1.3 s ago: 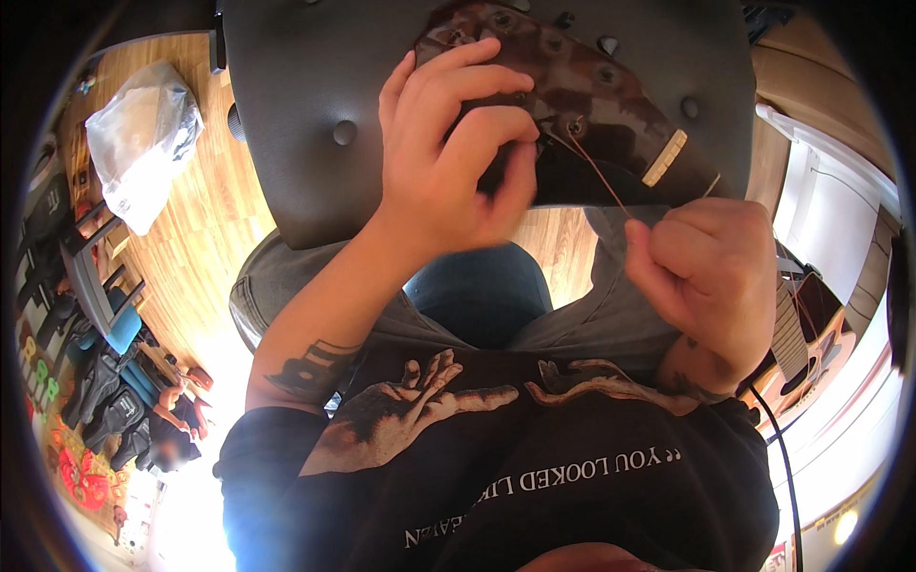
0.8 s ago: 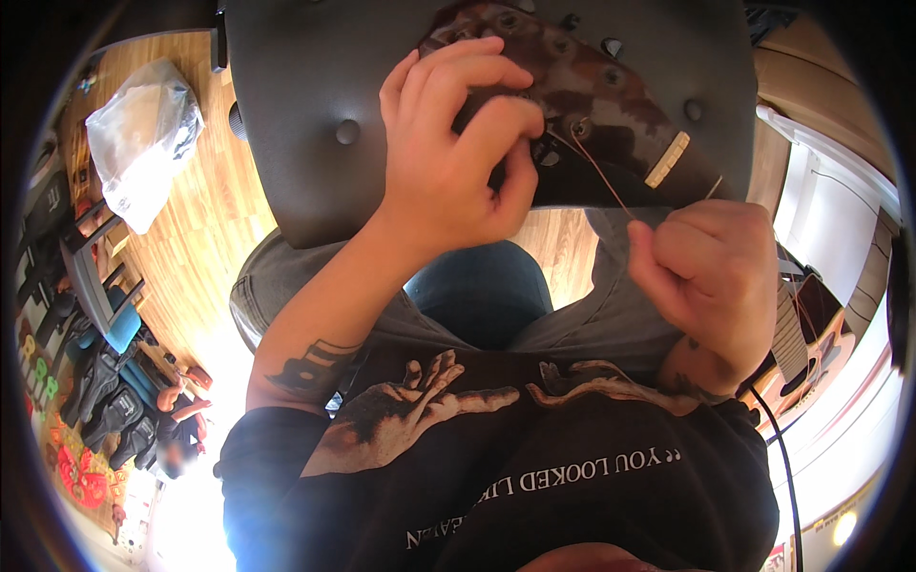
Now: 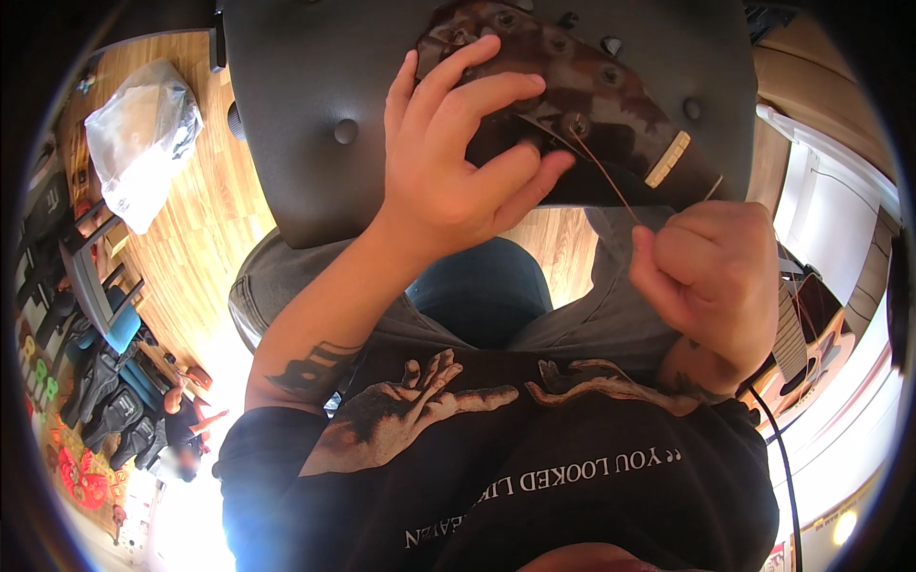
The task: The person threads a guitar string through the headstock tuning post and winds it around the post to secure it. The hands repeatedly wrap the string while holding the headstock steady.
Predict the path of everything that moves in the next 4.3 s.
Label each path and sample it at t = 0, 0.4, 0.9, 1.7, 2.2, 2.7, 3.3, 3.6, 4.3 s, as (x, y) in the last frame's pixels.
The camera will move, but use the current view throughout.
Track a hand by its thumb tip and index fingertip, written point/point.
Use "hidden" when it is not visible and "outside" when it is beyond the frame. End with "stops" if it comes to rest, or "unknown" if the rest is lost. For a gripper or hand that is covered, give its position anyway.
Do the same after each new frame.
left hand: (541, 159)/(516, 159) (512, 157)/(546, 165) (520, 164)/(543, 176) (545, 167)/(545, 156) (540, 161)/(529, 156) (507, 148)/(539, 159) (525, 162)/(558, 149) (530, 164)/(548, 159) (536, 170)/(541, 161)

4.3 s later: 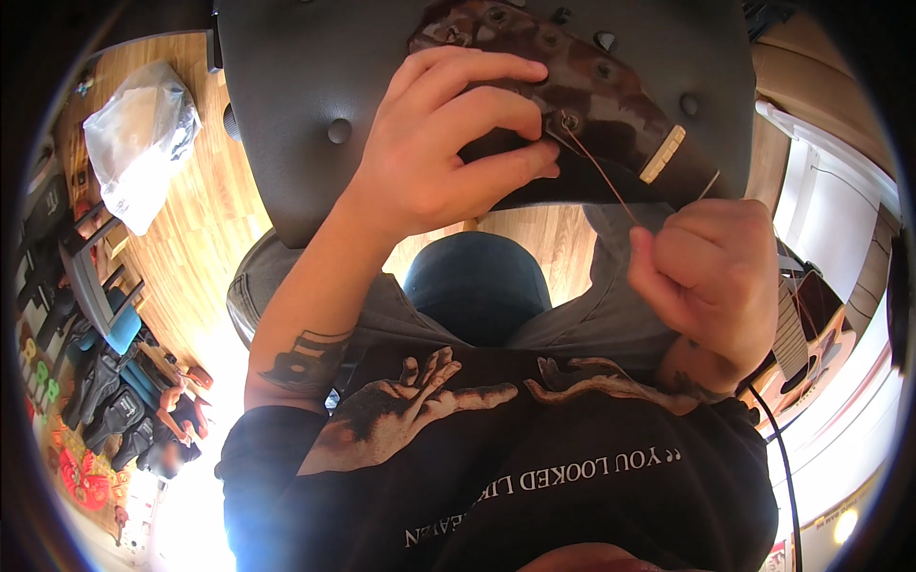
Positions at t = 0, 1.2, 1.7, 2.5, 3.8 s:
left hand: (532, 167)/(537, 157) (534, 153)/(527, 150) (546, 158)/(547, 142) (530, 135)/(507, 152) (525, 148)/(545, 146)
right hand: (642, 243)/(684, 273) (644, 231)/(690, 271) (632, 241)/(667, 276) (621, 246)/(657, 278) (618, 259)/(654, 282)

